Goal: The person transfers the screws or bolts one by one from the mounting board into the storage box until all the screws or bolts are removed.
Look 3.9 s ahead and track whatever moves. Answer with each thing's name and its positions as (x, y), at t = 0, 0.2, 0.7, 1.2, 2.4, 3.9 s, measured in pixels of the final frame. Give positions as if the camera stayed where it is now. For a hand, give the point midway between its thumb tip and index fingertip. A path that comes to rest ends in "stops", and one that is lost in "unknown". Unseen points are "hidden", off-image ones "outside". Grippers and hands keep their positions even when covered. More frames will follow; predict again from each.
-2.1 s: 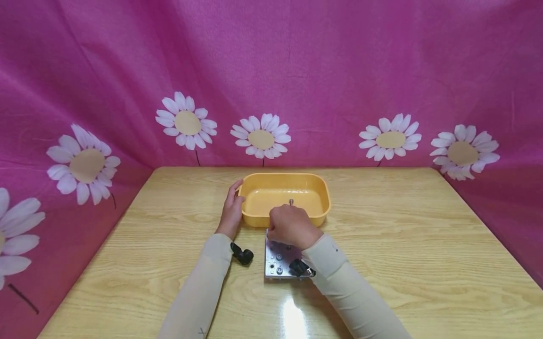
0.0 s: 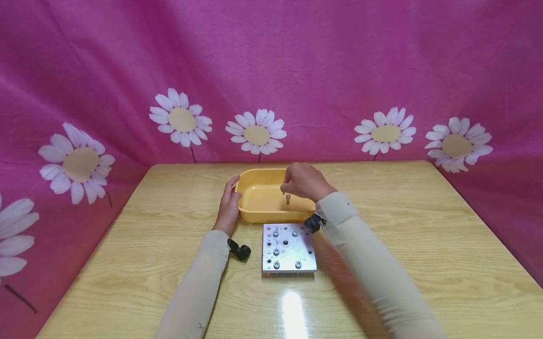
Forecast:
right hand: (289, 189) (291, 189) (287, 187) (293, 192) (319, 193) (331, 193)

